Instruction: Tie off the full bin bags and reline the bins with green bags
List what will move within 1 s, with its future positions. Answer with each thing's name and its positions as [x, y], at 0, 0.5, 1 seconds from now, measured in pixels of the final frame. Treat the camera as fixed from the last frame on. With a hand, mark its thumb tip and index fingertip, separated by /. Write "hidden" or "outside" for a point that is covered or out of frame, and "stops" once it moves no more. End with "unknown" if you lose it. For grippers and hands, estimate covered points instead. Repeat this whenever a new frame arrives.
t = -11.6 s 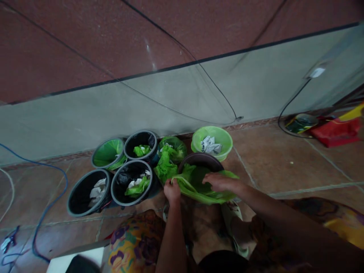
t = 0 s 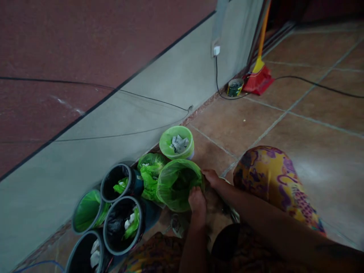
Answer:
left hand: [197, 192]/[199, 191] [198, 198]/[200, 198] [186, 203]/[189, 205]

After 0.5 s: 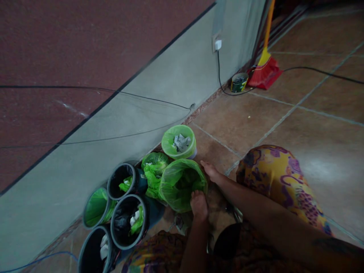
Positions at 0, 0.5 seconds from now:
left hand: [200, 198]/[203, 197] [189, 203]/[191, 204]

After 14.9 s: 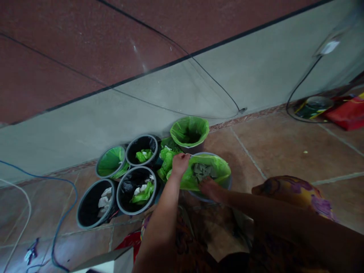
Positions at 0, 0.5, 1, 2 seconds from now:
green drawstring bag of crumpled paper: [203, 172] [202, 176] [205, 177] [206, 182]
left hand: [188, 155]/[190, 161] [193, 152]/[194, 156] [187, 147]/[190, 149] [206, 166]/[208, 167]
right hand: [202, 190]/[200, 193] [205, 166]/[204, 172] [208, 141]/[207, 148] [201, 149]/[204, 156]

